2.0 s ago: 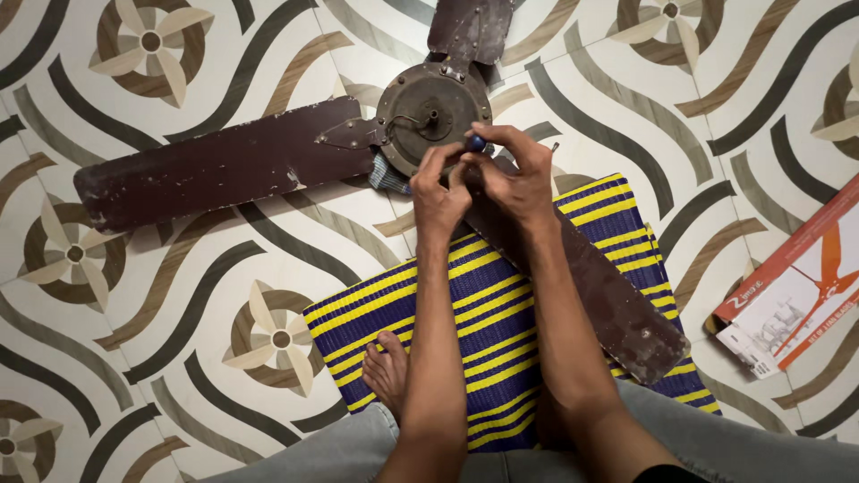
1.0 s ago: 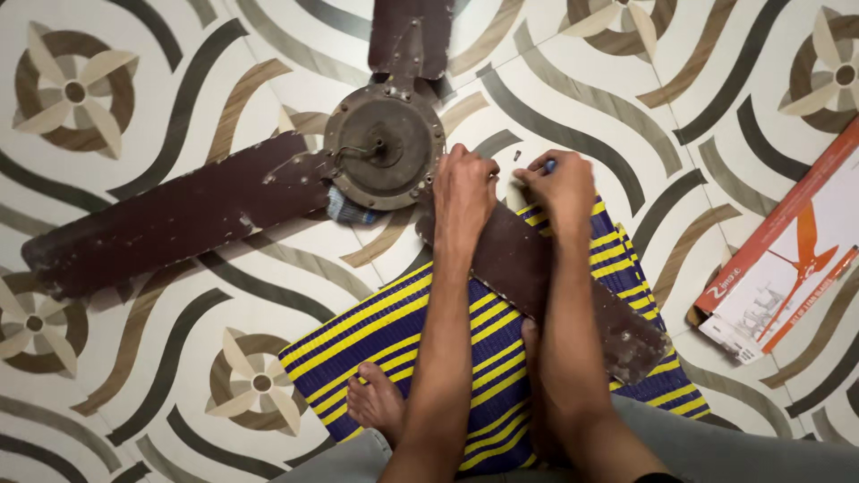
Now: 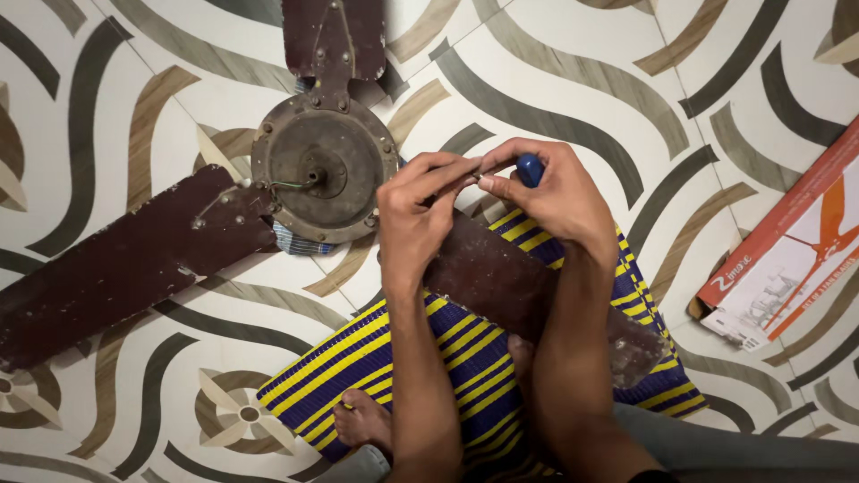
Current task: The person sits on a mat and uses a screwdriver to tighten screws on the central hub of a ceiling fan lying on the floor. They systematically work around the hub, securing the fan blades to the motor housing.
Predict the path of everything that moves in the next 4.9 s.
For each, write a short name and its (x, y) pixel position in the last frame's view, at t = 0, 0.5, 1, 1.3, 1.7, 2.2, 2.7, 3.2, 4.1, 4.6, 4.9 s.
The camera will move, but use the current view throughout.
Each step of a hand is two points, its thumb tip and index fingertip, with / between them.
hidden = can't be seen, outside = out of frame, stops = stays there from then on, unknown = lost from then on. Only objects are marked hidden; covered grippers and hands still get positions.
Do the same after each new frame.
blue-handled screwdriver: (530, 169) (578, 165) (501, 221) (479, 233) (472, 225) (461, 198) (543, 167) (521, 172) (486, 181) (475, 158) (506, 113)
brown three-blade ceiling fan: (323, 169) (323, 169) (322, 176) (326, 183) (332, 182) (354, 177) stops
small metal screw: (476, 176) (417, 163) (366, 189) (356, 194) (341, 197) (327, 199) (344, 190) (354, 196) (343, 216) (341, 226) (341, 229)
left hand: (457, 178)/(472, 153) (415, 171)/(407, 155) (368, 195)/(357, 188) (358, 200)/(346, 195) (342, 204)/(331, 198) (331, 208)/(317, 202) (345, 195)/(336, 187) (351, 198)/(349, 192) (337, 219)/(335, 211) (337, 228)/(334, 221) (338, 232)/(335, 224)
right hand: (478, 182)/(481, 170) (537, 166)/(548, 155) (478, 240)/(477, 232) (474, 244)/(470, 237) (486, 237)/(448, 228) (451, 218)/(425, 211) (521, 184)/(518, 177) (498, 197)/(544, 201) (490, 207)/(467, 205) (475, 190)/(438, 169) (478, 139)/(455, 100)

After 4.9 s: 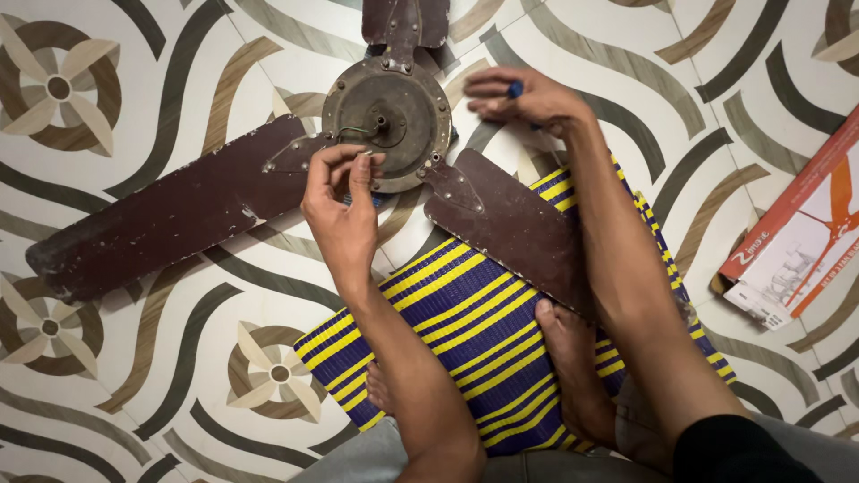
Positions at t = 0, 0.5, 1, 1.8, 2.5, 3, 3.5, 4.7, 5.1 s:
blue-handled screwdriver: (514, 90) (594, 110) (467, 183) (492, 163) (483, 158) (480, 155) (489, 156) (471, 166) (463, 167)
small metal screw: (368, 153) (391, 155) (425, 195) hidden hidden (446, 159) (450, 150) (436, 164) (427, 163)
left hand: (365, 153)/(363, 150) (389, 162)/(382, 154) (427, 202)/(422, 194) (427, 178)/(417, 171) (431, 179)/(421, 175) (433, 187)/(415, 201) (443, 177)/(443, 188) (442, 193)/(447, 205) (440, 193)/(444, 202)
right hand: (489, 112)/(469, 80) (558, 118)/(565, 124) (430, 194)/(432, 200) (463, 169)/(462, 164) (454, 159)/(457, 148) (451, 152)/(452, 142) (456, 151)/(458, 140) (442, 164)/(440, 152) (436, 165)/(433, 152)

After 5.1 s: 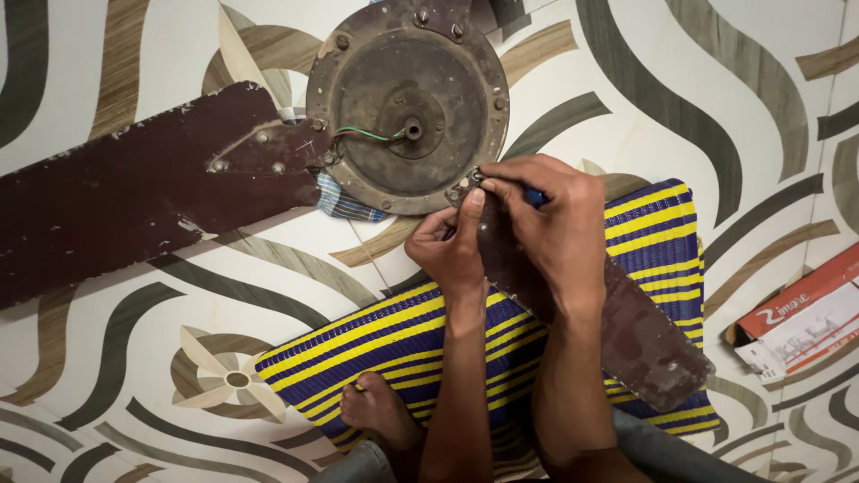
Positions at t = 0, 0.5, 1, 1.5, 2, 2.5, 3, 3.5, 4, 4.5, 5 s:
blue-handled screwdriver: (534, 197) (522, 209) hidden hidden hidden hidden hidden hidden (512, 185) stops
left hand: (474, 195)/(474, 204) (476, 193)/(480, 204) (481, 182)/(483, 188) (477, 171)/(479, 176) (479, 162)/(479, 167) (476, 159)/(476, 161) (477, 157)/(479, 163) (475, 150)/(474, 150) stops
right hand: (491, 180)/(491, 160) (490, 187)/(496, 170) (491, 191)/(494, 175) (492, 190)/(489, 171) (481, 167)/(501, 174) (488, 178)/(498, 165) (484, 174)/(497, 165) (483, 177)/(499, 157) (489, 174)/(499, 153) (487, 174)/(498, 163) (474, 169)/(503, 160)

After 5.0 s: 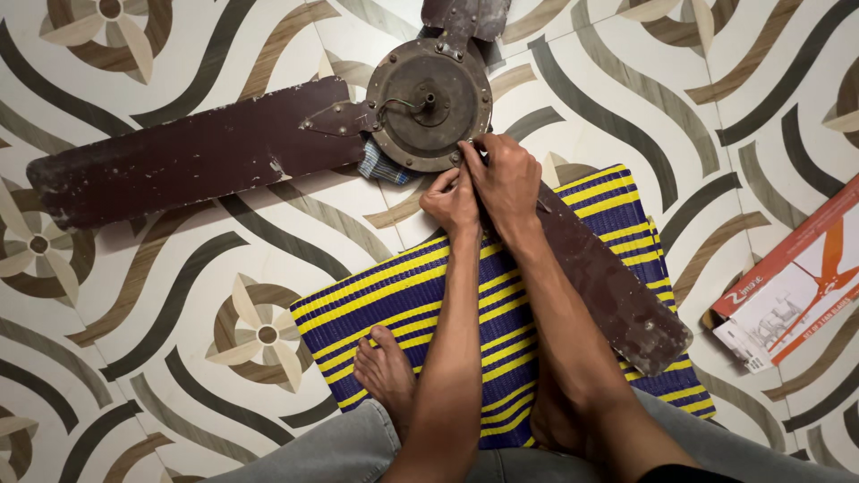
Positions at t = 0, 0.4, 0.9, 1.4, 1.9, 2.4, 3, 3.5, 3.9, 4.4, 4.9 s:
blue-handled screwdriver: (485, 157) (487, 158) (485, 155) (486, 156) (487, 158) (486, 158) (485, 159) (549, 140) (535, 140) (542, 111) (530, 112)
small metal screw: hidden hidden hidden hidden hidden hidden hidden (513, 129) (496, 132) (528, 86) (515, 96)
left hand: (466, 159)/(468, 167) (465, 160)/(467, 166) (466, 159)/(468, 169) (465, 161)/(466, 168) (466, 162)/(468, 169) (465, 163)/(466, 172) (464, 166)/(464, 171) (465, 157)/(464, 174) (466, 163)/(464, 175) (464, 170)/(465, 184) (467, 172)/(468, 185)
right hand: (460, 146)/(479, 145) (469, 150)/(475, 134) (469, 144)/(478, 141) (468, 147)/(476, 137) (471, 145)/(477, 133) (465, 147)/(477, 144) (468, 150)/(472, 142) (519, 130)/(522, 119) (501, 130)/(501, 128) (532, 85)/(529, 93) (518, 94)/(518, 103)

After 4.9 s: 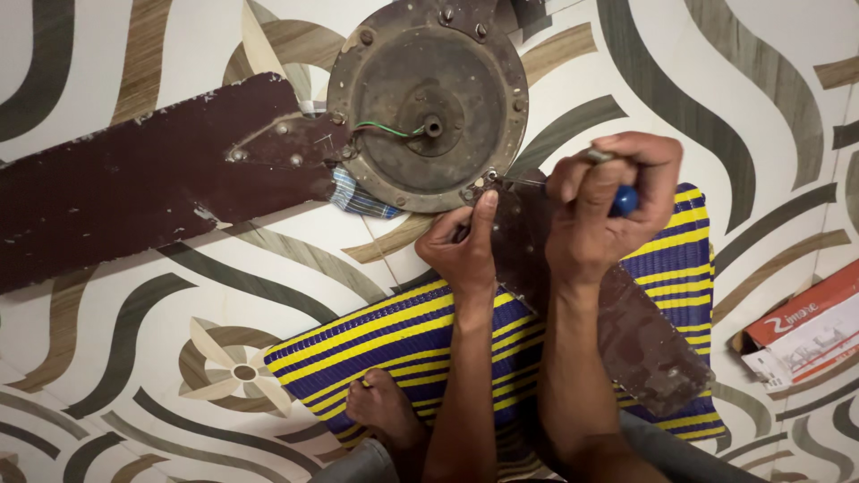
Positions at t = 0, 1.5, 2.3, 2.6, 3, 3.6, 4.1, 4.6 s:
blue-handled screwdriver: (620, 200) (508, 243) (615, 201) hidden hidden hidden hidden hidden
small metal screw: (599, 156) (459, 215) (546, 159) (503, 179) (501, 178) hidden hidden hidden
left hand: (489, 195)/(488, 209) (485, 206)/(485, 212) (496, 173)/(493, 185) (496, 168)/(493, 180) (496, 167)/(491, 179) (491, 163)/(491, 167) (493, 155)/(492, 158) (486, 153)/(483, 145)
right hand: (607, 165)/(599, 160) (465, 212)/(470, 199) (566, 173)/(566, 158) (518, 185)/(514, 164) (512, 185)/(510, 166) (502, 181)/(516, 172) (495, 180)/(528, 162) (500, 178)/(518, 158)

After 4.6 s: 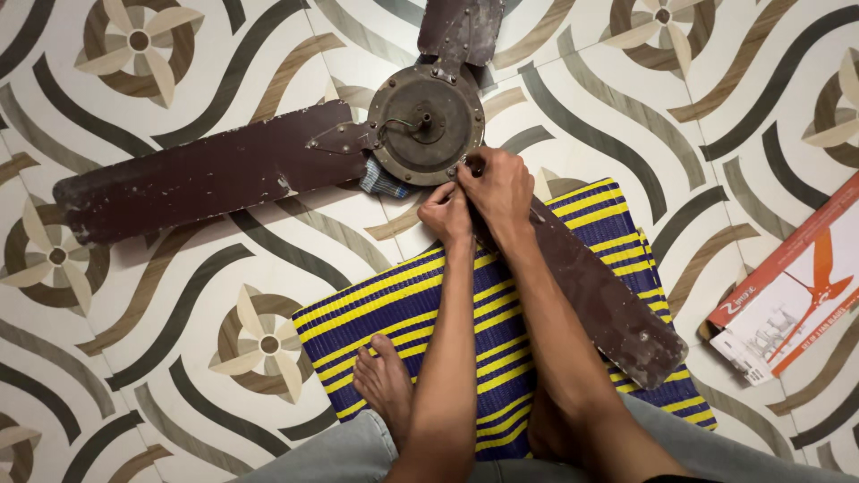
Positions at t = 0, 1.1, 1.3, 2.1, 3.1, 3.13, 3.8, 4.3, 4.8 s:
blue-handled screwdriver: hidden (493, 158) (491, 160) (509, 163) (483, 163) (480, 163) (481, 169) (481, 173) (529, 155)
left hand: (458, 181)/(456, 180) (451, 179)/(452, 150) (444, 175)/(446, 159) (422, 200)/(412, 193) (426, 193)/(421, 191) (426, 193)/(420, 190) (425, 198)/(431, 195) (436, 188)/(418, 169) (459, 175)/(437, 182)
right hand: (460, 165)/(470, 157) (457, 162)/(454, 162) (454, 164)/(453, 167) (473, 170)/(483, 170) (458, 165)/(469, 152) (455, 166)/(466, 154) (458, 166)/(454, 162) (445, 180)/(451, 172) (495, 161)/(496, 155)

